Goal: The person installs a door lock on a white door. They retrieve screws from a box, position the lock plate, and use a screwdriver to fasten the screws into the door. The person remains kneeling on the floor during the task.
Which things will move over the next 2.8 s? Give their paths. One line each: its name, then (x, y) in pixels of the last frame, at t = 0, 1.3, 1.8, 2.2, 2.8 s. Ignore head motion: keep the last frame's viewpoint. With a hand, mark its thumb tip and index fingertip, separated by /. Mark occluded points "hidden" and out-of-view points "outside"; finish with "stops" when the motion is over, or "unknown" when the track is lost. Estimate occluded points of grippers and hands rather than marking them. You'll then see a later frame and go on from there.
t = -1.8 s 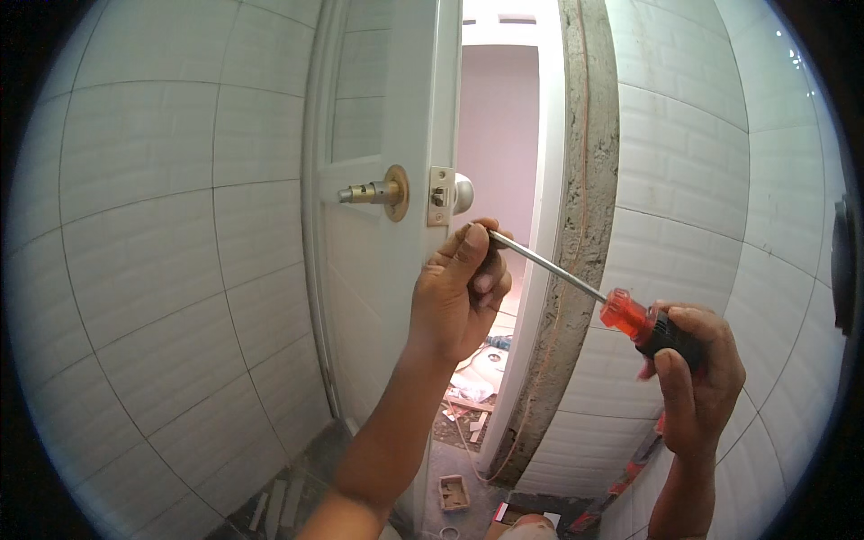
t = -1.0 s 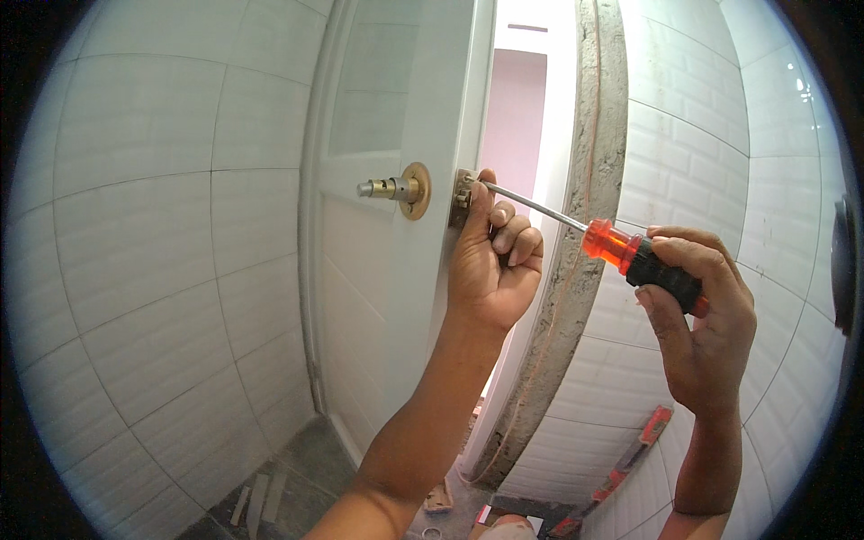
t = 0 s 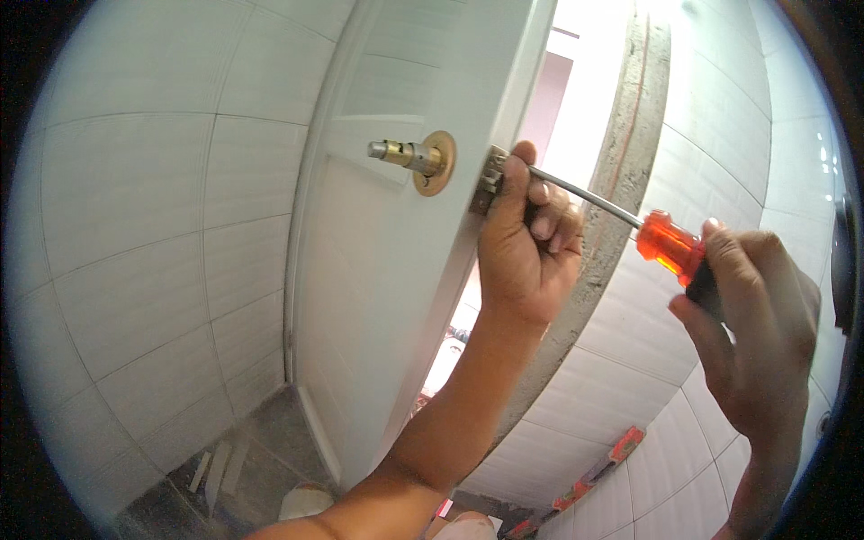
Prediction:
red and black screwdriver: (659, 238) (693, 250) (687, 245) stops
small metal screw: (504, 159) hidden hidden hidden (527, 161)
left hand: (507, 165)/(533, 152) (528, 167)/(554, 156) (521, 168)/(548, 153) (523, 170)/(547, 145) (591, 256)/(591, 228)
right hand: (712, 292)/(714, 236) (746, 311)/(768, 259) (719, 282)/(734, 237) (708, 286)/(722, 251) (710, 317)/(729, 246)

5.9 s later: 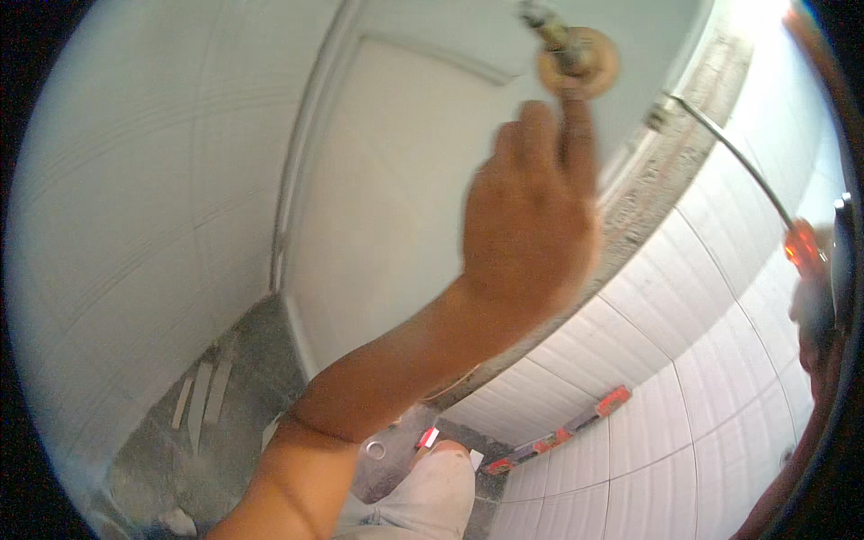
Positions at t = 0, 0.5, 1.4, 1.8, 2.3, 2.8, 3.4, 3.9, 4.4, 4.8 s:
red and black screwdriver: hidden (781, 261) (777, 254) (765, 264) (781, 259) (794, 255) (806, 267) (817, 258) (822, 252) (810, 260)
small metal screw: hidden (660, 111) (675, 135) (672, 135) (670, 100) (653, 83) (652, 82) (655, 82) (657, 79) (648, 81)
left hand: (577, 210)/(574, 101) (562, 223)/(559, 98) (708, 177)/(719, 198) (703, 160)/(712, 167) (741, 175)/(755, 182) (748, 139)/(753, 172) (739, 150)/(755, 168) (735, 140)/(760, 150) (743, 140)/(758, 147) (735, 127)/(748, 146)

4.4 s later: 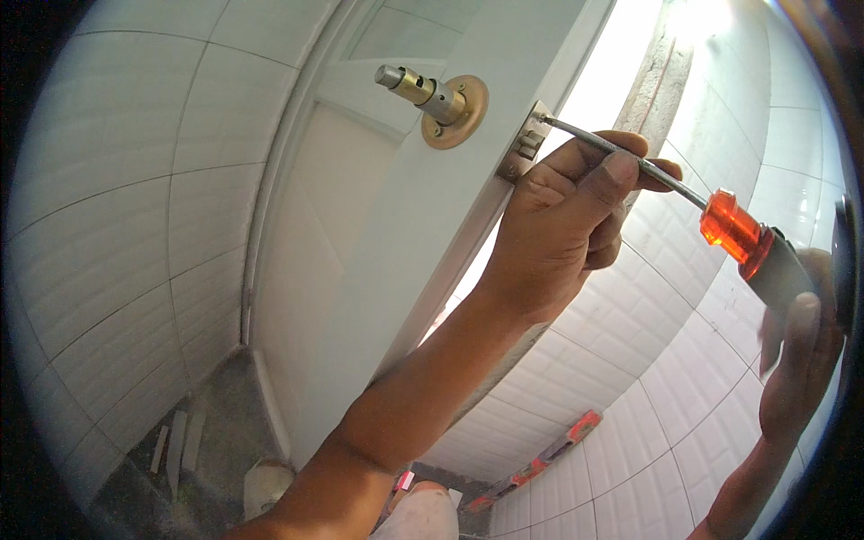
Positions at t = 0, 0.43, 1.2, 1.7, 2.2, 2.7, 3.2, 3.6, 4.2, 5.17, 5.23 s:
red and black screwdriver: (724, 220) (711, 231) (697, 237) (707, 245) (706, 240) (699, 229) (697, 249) (709, 236) (687, 250) (656, 221) (658, 220)
small metal screw: (540, 116) (534, 119) (538, 117) (553, 125) (537, 122) (528, 122) (547, 128) (550, 140) (557, 153) (514, 135) (517, 137)
white door with mirror panel: (385, 155) (385, 155) (385, 155) (385, 155) (385, 155) (385, 155) (385, 155) (385, 155) (394, 169) (359, 153) (362, 155)
left hand: (617, 149)/(640, 151) (611, 141)/(631, 153) (611, 138)/(628, 148) (621, 152)/(644, 170) (603, 139)/(629, 170) (592, 138)/(615, 176) (603, 143)/(627, 173) (613, 287)/(595, 262) (469, 267)/(480, 178) (428, 255)/(491, 177) (429, 257)/(492, 179)
right hand: (798, 298)/(788, 271) (782, 305)/(787, 271) (717, 334)/(755, 281) (735, 335)/(766, 285) (739, 328)/(761, 274) (739, 259)/(741, 224) (723, 312)/(732, 248) (728, 296)/(740, 244) (703, 289)/(715, 243) (674, 274)/(689, 235) (681, 270)/(693, 238)

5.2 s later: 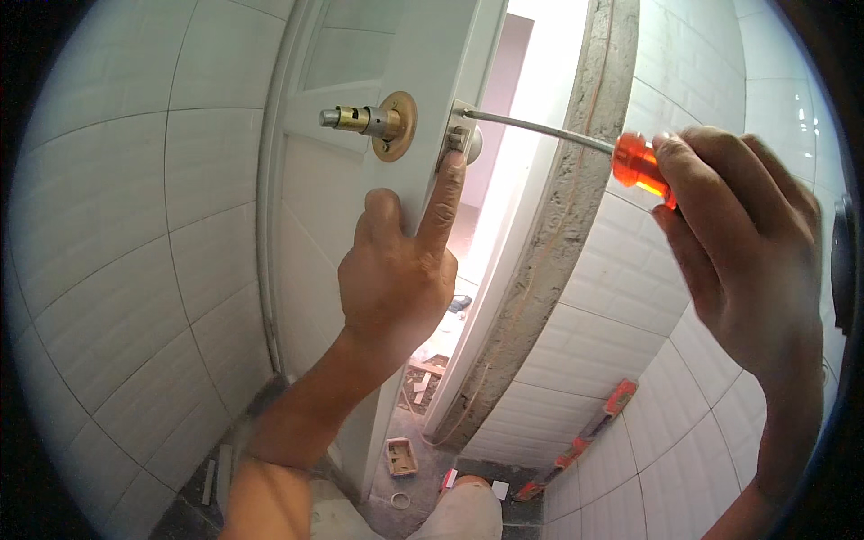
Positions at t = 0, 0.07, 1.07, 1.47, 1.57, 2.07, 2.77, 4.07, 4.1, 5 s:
red and black screwdriver: (635, 159) (635, 158) (661, 164) (654, 168) (653, 168) (654, 228) (637, 233) (627, 248) (628, 249) (632, 243)
small metal screw: (462, 112) (464, 113) (493, 109) stops
white door with mirror panel: (344, 169) (348, 170) (377, 172) (376, 175) (384, 174) (376, 175) stops
left hand: (420, 252)/(453, 160) (421, 253)/(454, 162) (445, 248)/(483, 163) (446, 248)/(477, 163) (451, 247)/(473, 162) (454, 243)/(435, 171) stops
right hand: (672, 215)/(675, 166) (678, 209)/(680, 167) (683, 200)/(691, 167) (682, 212)/(683, 169) (680, 213)/(678, 168) (673, 271)/(678, 218) (651, 276)/(657, 226) (646, 289)/(656, 249) (647, 291)/(655, 252) (645, 285)/(656, 240)

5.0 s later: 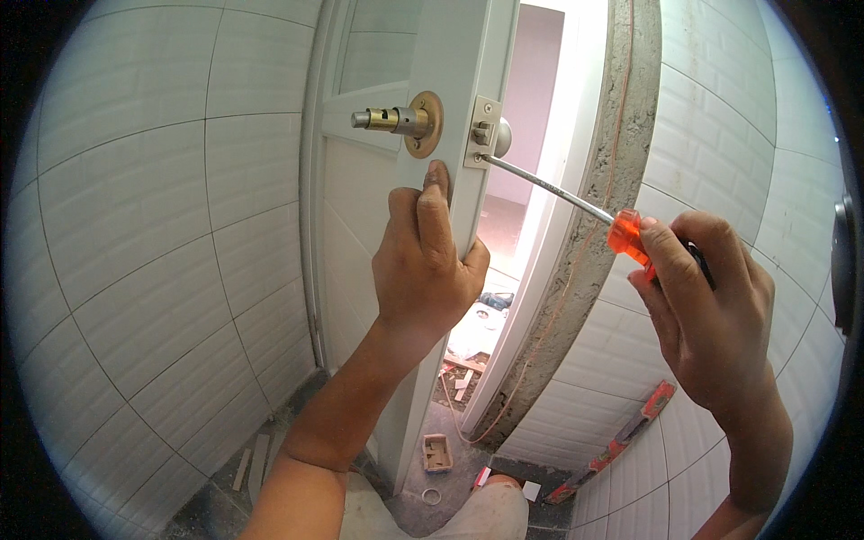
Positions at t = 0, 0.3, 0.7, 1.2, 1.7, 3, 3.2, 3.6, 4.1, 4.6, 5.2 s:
red and black screwdriver: (628, 232) (621, 240) (620, 232) (623, 222) (613, 207) (510, 510) (514, 522) outside (537, 518) (479, 239) (480, 210)
white door with mirror panel: (385, 170) (384, 171) (383, 170) (385, 170) (380, 170) (425, 305) (404, 287) (352, 241) (364, 204) (393, 178) (403, 178)
left hand: (459, 238)/(436, 171) (456, 236)/(435, 170) (458, 238)/(433, 173) (462, 240)/(442, 170) (460, 233)/(438, 171) (524, 205)/(516, 166) unknown
right hand: (645, 277)/(651, 228) (649, 279)/(643, 245) (650, 274)/(645, 238) (651, 269)/(654, 232) (630, 239)/(651, 223) (506, 519)/(515, 505) (509, 531)/(521, 519) outside (529, 529)/(536, 524) (440, 246)/(501, 249) (443, 217)/(493, 223)

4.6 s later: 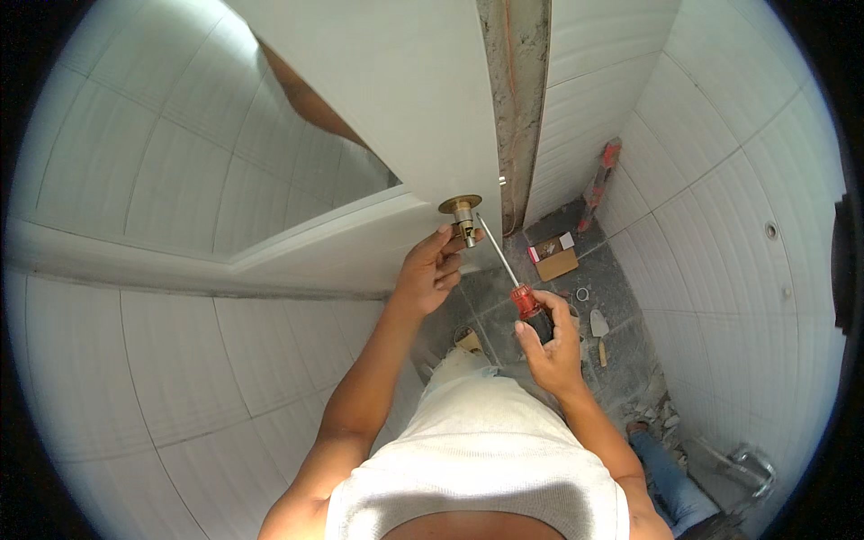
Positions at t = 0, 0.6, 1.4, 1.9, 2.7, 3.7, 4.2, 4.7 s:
red and black screwdriver: (522, 297) (500, 271) (503, 265) (502, 263) (513, 255) (514, 261) (505, 260) (503, 262)
white door with mirror panel: (344, 229) (352, 224) (352, 222) stops
left hand: (442, 226)/(465, 228) (459, 195)/(481, 196) (464, 189)/(484, 194) (469, 189)/(490, 193) (475, 186)/(496, 188) stops
right hand: (522, 327)/(537, 294) (497, 303)/(515, 275) (499, 299)/(515, 269) (503, 282)/(526, 261) (516, 272)/(534, 263) (512, 276)/(533, 277) (500, 280)/(520, 274) (508, 277)/(509, 279)

